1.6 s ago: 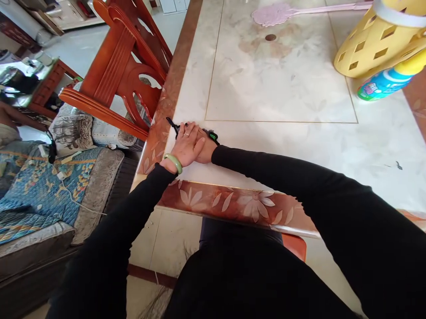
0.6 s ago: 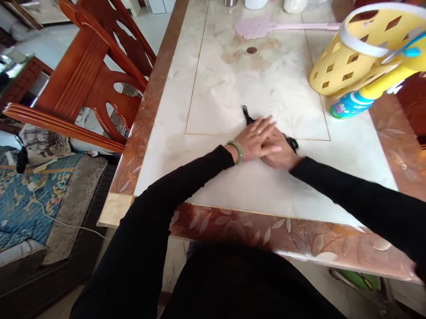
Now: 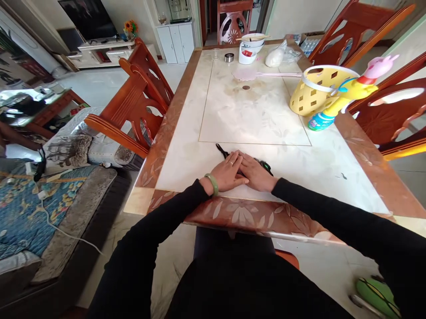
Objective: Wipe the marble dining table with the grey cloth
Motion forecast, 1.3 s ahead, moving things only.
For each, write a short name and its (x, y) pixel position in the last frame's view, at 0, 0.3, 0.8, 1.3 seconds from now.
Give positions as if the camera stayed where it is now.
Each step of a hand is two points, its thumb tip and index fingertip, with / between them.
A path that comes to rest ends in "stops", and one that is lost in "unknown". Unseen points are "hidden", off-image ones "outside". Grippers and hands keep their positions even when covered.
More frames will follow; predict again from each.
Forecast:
grey cloth with black trim: (245, 163) (250, 173) (249, 127) (243, 147)
left hand: (249, 178)/(241, 155) (249, 192)/(245, 167) (254, 132)/(251, 121) (238, 152)/(242, 142)
right hand: (234, 174)/(228, 158) (254, 188)/(244, 166) (248, 133)/(248, 120) (244, 156)/(240, 144)

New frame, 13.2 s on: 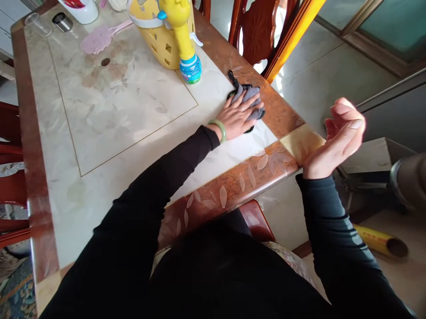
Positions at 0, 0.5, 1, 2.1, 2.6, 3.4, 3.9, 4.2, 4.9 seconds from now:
grey cloth with black trim: (247, 104) (262, 173) (300, 123) (251, 115) (281, 110) (293, 125) (277, 106) (269, 96) (214, 54)
left hand: (252, 121)/(261, 104) (257, 200)/(279, 187) (301, 140)/(312, 128) (235, 156)/(238, 142) (197, 153)/(196, 131) (197, 155)/(196, 133) (200, 155)/(197, 132) (200, 154)/(198, 132) (205, 158)/(201, 134)
right hand: (363, 122)/(337, 108) (387, 132)/(365, 106) (412, 129)/(372, 104) (239, 137)/(238, 114) (279, 126)/(270, 112) (283, 130)/(287, 108) unknown

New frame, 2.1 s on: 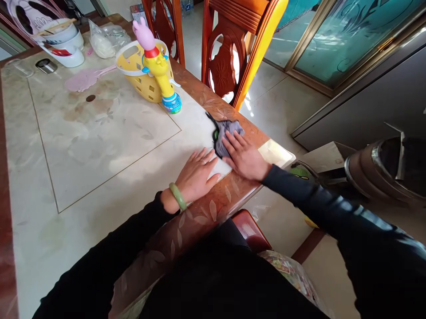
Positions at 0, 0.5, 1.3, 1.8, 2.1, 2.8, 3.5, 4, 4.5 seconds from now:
grey cloth with black trim: (228, 136) (250, 131) (262, 141) (247, 127) (239, 120) (192, 91) (224, 152) (197, 97) (180, 115)
yellow Peppa Pig bubble wand toy: (157, 66) (157, 66) (157, 66) (157, 66) (157, 66) (157, 66) (163, 75) (142, 97) (114, 112)
left hand: (220, 172)/(221, 159) (185, 172)/(183, 153) (186, 174)/(183, 155) (188, 174)/(184, 154) (188, 174)/(185, 154) (193, 176)/(188, 155) (180, 102)/(165, 95) (161, 117)/(156, 113) unknown
right hand: (221, 155)/(218, 136) (251, 143)/(243, 133) (255, 146)/(255, 128) unknown

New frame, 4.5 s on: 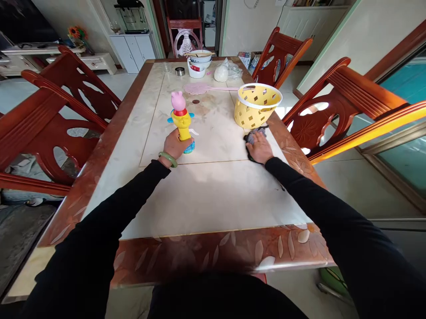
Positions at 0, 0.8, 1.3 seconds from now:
grey cloth with black trim: (255, 141) (252, 138) (239, 150)
yellow Peppa Pig bubble wand toy: (224, 119) (186, 121) (186, 121)
right hand: (246, 143)/(251, 135) (245, 136)/(254, 130) (232, 155)/(235, 143)

